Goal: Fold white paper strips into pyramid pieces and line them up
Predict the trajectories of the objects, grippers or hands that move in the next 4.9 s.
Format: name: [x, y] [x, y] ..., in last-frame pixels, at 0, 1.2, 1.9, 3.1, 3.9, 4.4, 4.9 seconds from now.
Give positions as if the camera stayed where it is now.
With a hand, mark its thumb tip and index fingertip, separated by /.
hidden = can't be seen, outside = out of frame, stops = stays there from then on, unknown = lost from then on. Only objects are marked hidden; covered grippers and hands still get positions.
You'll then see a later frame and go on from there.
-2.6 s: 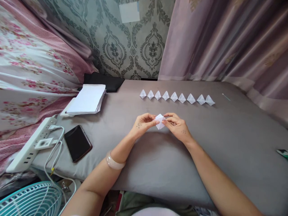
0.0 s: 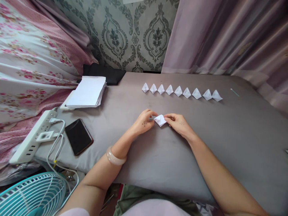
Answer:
left hand: [153, 121]/[158, 118] [157, 119]/[156, 120] [155, 118]/[154, 120] [155, 119]/[162, 118] [152, 117]/[154, 118] [157, 121]/[155, 121] [160, 116]/[157, 111]
right hand: [164, 118]/[163, 118] [166, 120]/[164, 122] [166, 118]/[167, 122] [172, 117]/[169, 116] [161, 124]/[159, 119] [163, 120]/[161, 119] [164, 119]/[162, 117]

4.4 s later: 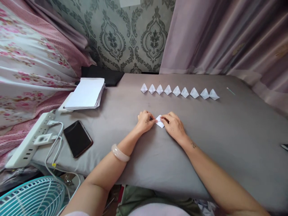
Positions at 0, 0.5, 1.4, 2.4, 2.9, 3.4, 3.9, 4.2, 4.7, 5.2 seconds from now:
white folded paper piece: [160, 121] [162, 120] [163, 112] [163, 118] [163, 117] [162, 117] [162, 117] [162, 117] [164, 117] [161, 117]
left hand: [156, 121]/[155, 120] [159, 115]/[156, 111] [163, 117]/[160, 117] [160, 120]/[159, 121] [159, 119]/[157, 120] [158, 118]/[156, 119] [157, 118]/[156, 120] [157, 118]/[159, 115] [158, 118]/[164, 118] [158, 118]/[157, 115]
right hand: [162, 119]/[160, 118] [164, 118]/[162, 116] [163, 117]/[165, 116] [169, 120]/[167, 122] [169, 118]/[167, 121] [167, 117]/[168, 119] [167, 117]/[169, 120] [166, 117]/[169, 120] [174, 114]/[172, 113] [162, 125]/[161, 118]

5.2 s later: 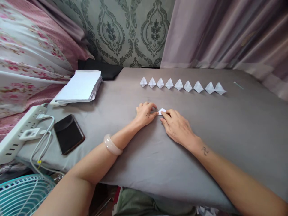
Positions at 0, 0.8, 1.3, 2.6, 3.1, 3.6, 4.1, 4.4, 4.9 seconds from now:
white folded paper piece: [162, 112] [161, 111] [165, 112] [169, 117] [162, 107] [162, 106] [167, 108] [165, 115] [166, 124]
left hand: [158, 112]/[157, 109] [160, 113]/[156, 115] [161, 115]/[158, 116] [171, 119]/[166, 116] [162, 109]/[159, 109] [162, 109]/[161, 109] [166, 112]/[165, 111] [165, 111]/[166, 118] [166, 123]/[164, 125]
right hand: [162, 120]/[161, 113] [165, 116]/[160, 112] [166, 113]/[166, 106] [171, 110]/[171, 115] [170, 107]/[168, 107] [169, 112]/[165, 110] [165, 110]/[164, 112] [168, 117]/[163, 120] [169, 124]/[167, 128]

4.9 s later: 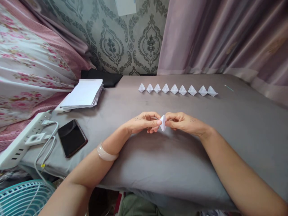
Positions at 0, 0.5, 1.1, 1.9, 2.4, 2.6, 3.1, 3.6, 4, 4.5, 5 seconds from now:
white folded paper piece: [163, 123] [159, 110] [158, 111] [159, 114] [160, 112] [162, 115] [162, 118] stops
left hand: [162, 122]/[161, 124] [160, 116]/[157, 113] [160, 114]/[155, 109] [158, 110]/[155, 113] [161, 113]/[156, 117] [162, 115]/[158, 121] [159, 121]/[161, 118] [161, 121]/[161, 122] [161, 121]/[161, 122] [161, 119]/[161, 121] [160, 117]/[161, 120]
right hand: [165, 123]/[164, 128] [161, 114]/[160, 113] [160, 112]/[159, 112] [158, 114]/[159, 117] [161, 109]/[161, 113] [162, 111]/[163, 116] [162, 114]/[161, 117] [168, 120]/[163, 120] [168, 124]/[164, 123] [166, 123]/[165, 123] [166, 119]/[166, 123]

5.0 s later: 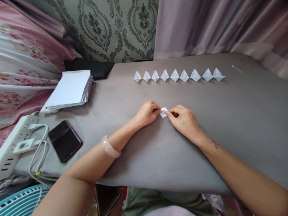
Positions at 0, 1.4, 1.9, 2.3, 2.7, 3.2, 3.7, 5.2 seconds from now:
white folded paper piece: [164, 112] [164, 112] [164, 113] [163, 113] [169, 107] [167, 113] [165, 106] [163, 109]
left hand: [161, 110]/[161, 113] [162, 112]/[159, 115] [162, 111]/[158, 114] [162, 111]/[158, 114] [166, 106]/[162, 108] [170, 112]/[168, 108] [165, 100]/[161, 106] [161, 112]/[158, 114]
right hand: [167, 112]/[167, 116] [176, 119]/[165, 114] [174, 118]/[165, 115] [165, 111]/[171, 116] [167, 109]/[165, 109] [166, 112]/[166, 115] [164, 106]/[164, 106] [166, 112]/[164, 114]

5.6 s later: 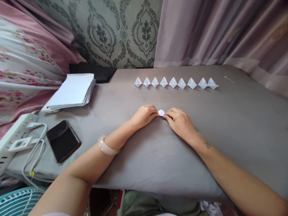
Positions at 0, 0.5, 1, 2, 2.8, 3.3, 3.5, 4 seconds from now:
white folded paper piece: [161, 113] [161, 113] [161, 112] [161, 112] [160, 112] [161, 111] [164, 105] [171, 107]
left hand: [159, 114]/[159, 117] [158, 112]/[158, 114] [158, 112]/[157, 116] [158, 112]/[157, 115] [159, 113]/[156, 115] [162, 113]/[159, 113] [162, 108]/[158, 107] [167, 113]/[162, 110]
right hand: [165, 116]/[163, 117] [165, 113]/[164, 116] [164, 113]/[166, 117] [163, 120]/[157, 112] [162, 115]/[160, 115] [162, 113]/[163, 114] [165, 110]/[169, 103] [168, 112]/[166, 108]

